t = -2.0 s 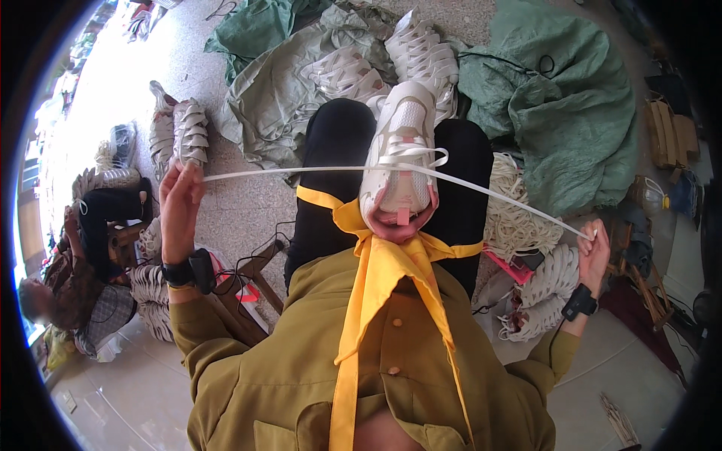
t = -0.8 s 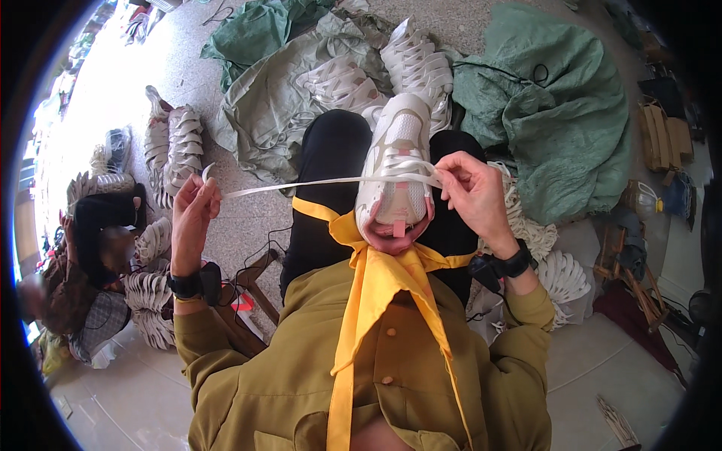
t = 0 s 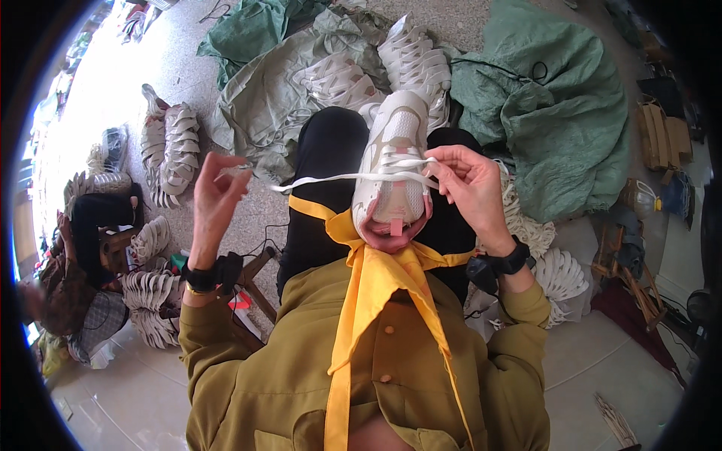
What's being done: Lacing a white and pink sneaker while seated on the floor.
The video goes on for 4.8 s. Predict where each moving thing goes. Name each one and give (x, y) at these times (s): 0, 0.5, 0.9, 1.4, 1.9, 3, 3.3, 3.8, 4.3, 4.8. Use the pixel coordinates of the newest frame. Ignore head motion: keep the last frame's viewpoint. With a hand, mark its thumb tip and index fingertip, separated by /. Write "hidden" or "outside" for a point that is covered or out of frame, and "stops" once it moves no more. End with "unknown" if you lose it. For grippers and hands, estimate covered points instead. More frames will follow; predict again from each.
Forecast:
white flat shoelace: (395, 174) (397, 174) (398, 178) (397, 180) (397, 178) (392, 191) (419, 185) (421, 181) (411, 177) (408, 170)
left hand: (248, 172)/(242, 165) (356, 179)/(346, 175) (317, 209)/(306, 210) (329, 215)/(325, 204) (351, 196)/(347, 188) (362, 196)/(357, 193) (367, 196)/(360, 194) (387, 197)/(381, 196) (397, 202)/(393, 193) (386, 175)/(386, 169)
right hand: (431, 164)/(426, 156) (420, 185)/(425, 165) (419, 187)/(427, 175) (433, 192)/(435, 194) (438, 194)/(438, 196) (411, 193)/(410, 187) (499, 186)/(502, 204) (480, 165)/(489, 166) (411, 197)/(408, 186) (422, 181)/(427, 176)

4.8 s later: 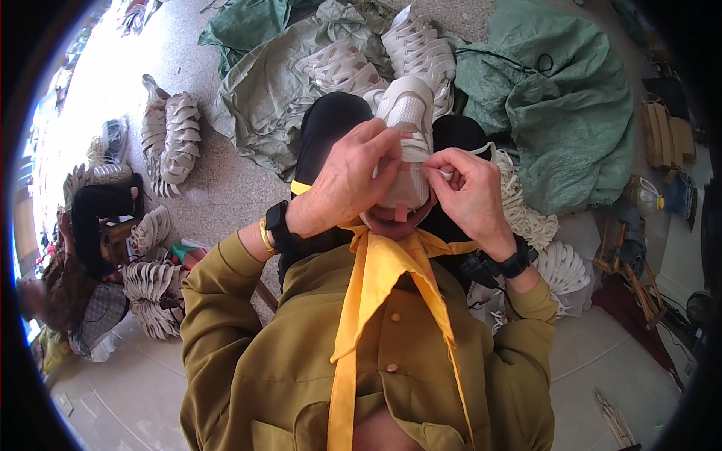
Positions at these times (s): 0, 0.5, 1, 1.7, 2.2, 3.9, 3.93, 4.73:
white flat shoelace: (414, 156) (412, 153) (413, 149) (405, 149) (406, 147) (412, 149) (412, 149) (400, 161)
white and pink sneaker: (406, 156) (405, 156) (402, 156) (394, 160) (392, 162) (402, 153) (403, 153) (396, 155)
left hand: (391, 161)/(391, 154) (390, 159)/(389, 152) (396, 165)/(395, 157) (368, 203)/(362, 192) (368, 270)/(387, 253) (387, 171)/(394, 155) (388, 170)/(394, 155) (253, 147)/(249, 146)
right hand: (427, 167)/(433, 162) (421, 165)/(427, 162) (418, 162)/(420, 161) (421, 167)/(418, 159) (417, 166)/(416, 159) (412, 160)/(418, 160) (411, 160)/(419, 160) (455, 165)/(458, 160)

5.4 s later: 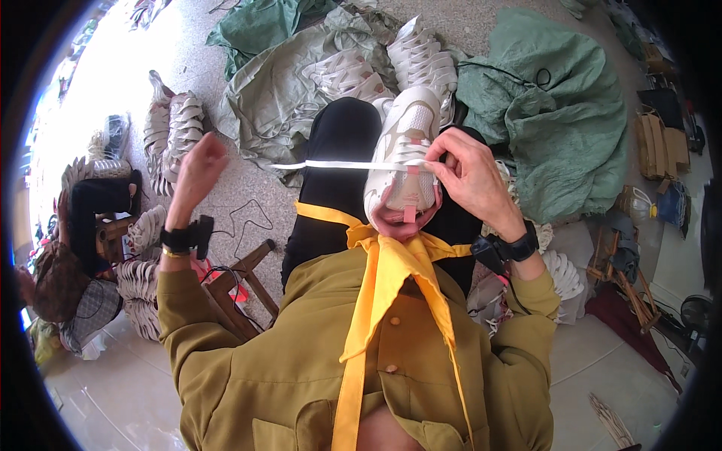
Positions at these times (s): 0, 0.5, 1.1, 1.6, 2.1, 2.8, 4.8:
white flat shoelace: (402, 165) (421, 167) (408, 168) (398, 159) (396, 162) (415, 147) (414, 154)
left hand: (224, 156)/(221, 151) (421, 190)/(428, 162) (384, 171)/(360, 165) (334, 121)/(311, 151) (306, 112)/(297, 145) (395, 169)/(404, 158) (404, 170)/(403, 162)
right hand: (431, 164)/(435, 158) (440, 171)/(442, 163) (452, 180)/(446, 173) (448, 177)/(443, 170) (438, 176)/(437, 173) (405, 174)/(415, 164) (435, 175)/(435, 161)

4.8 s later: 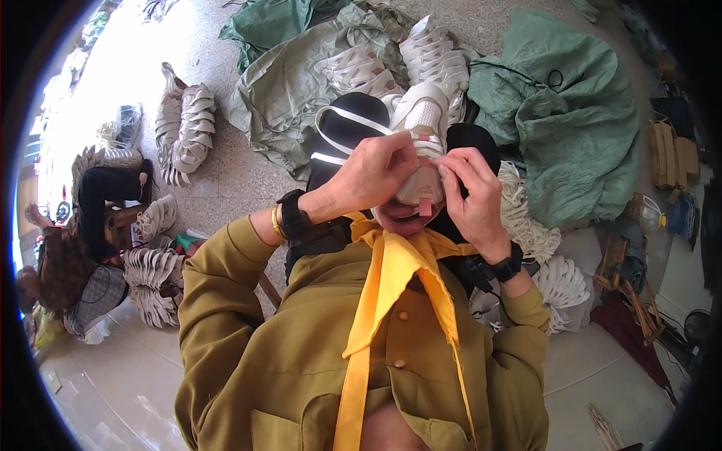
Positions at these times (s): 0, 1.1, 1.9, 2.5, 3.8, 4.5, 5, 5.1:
left hand: (410, 166)/(409, 158) (384, 158)/(382, 148) (387, 168)/(387, 154) (365, 158)/(358, 154) (200, 128)/(195, 124) (184, 58)/(185, 56) (352, 189)/(345, 189) (358, 172)/(355, 173)
right hand: (441, 172)/(441, 158) (492, 152)/(488, 159) (628, 197)/(625, 188) (469, 173)/(466, 163) (573, 198)/(571, 192) (578, 168)/(569, 163) (461, 165)/(451, 162) (468, 153)/(460, 149)

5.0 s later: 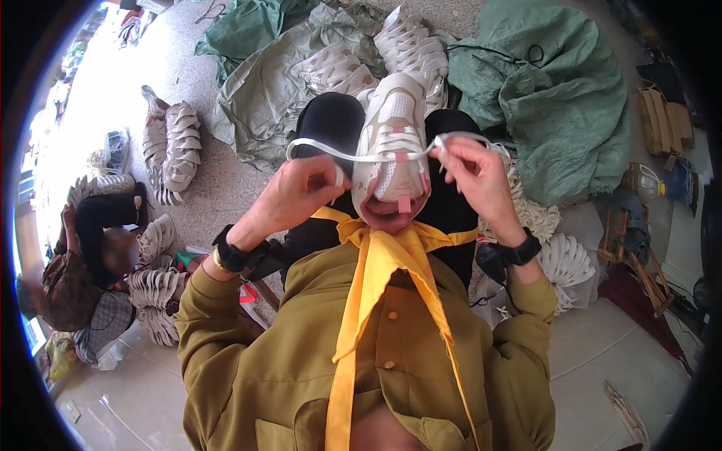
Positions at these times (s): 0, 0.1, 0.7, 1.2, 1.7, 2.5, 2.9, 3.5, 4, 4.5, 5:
white flat shoelace: (398, 154) (398, 154) (398, 154) (397, 154) (400, 153) (400, 151) (399, 150) (394, 140) (402, 159) (424, 168) (403, 164)
left hand: (336, 190)/(329, 190) (340, 172)/(337, 173) (353, 164)/(348, 163) (361, 161)/(357, 157) (371, 162)/(364, 157) (373, 165)/(368, 158) (377, 180)/(367, 165) (371, 178)/(369, 164) (372, 172)/(371, 157) (409, 177)/(406, 173) (361, 193)/(360, 185)
right hand: (444, 153)/(434, 151) (450, 140)/(441, 136) (434, 160)/(433, 156) (432, 161)/(441, 157) (429, 179)/(435, 157) (431, 179)/(425, 161) (432, 171)/(428, 160) (389, 171)/(391, 165) (459, 220)/(471, 221) (459, 197)/(465, 199) (485, 180)/(487, 195)

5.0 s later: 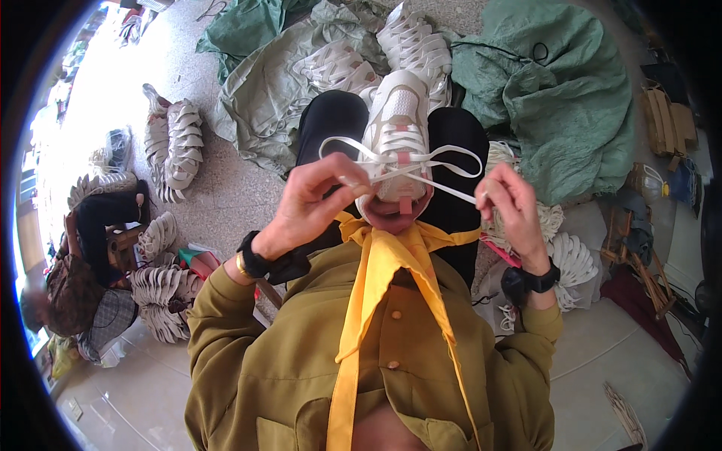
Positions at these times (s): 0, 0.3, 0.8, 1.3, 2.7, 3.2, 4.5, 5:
left hand: (362, 193)/(362, 185) (278, 210)/(273, 209) (356, 158)/(344, 148) (348, 148)/(346, 143) (371, 156)/(349, 169) (360, 155)/(341, 164) (405, 213)/(401, 182) (352, 189)/(345, 183)
right hand: (489, 180)/(490, 195) (559, 186)/(558, 200) (520, 188)/(518, 197) (454, 170)/(453, 159) (463, 162)/(457, 141) (462, 149)/(459, 137) (422, 187)/(419, 176) (468, 190)/(471, 181)

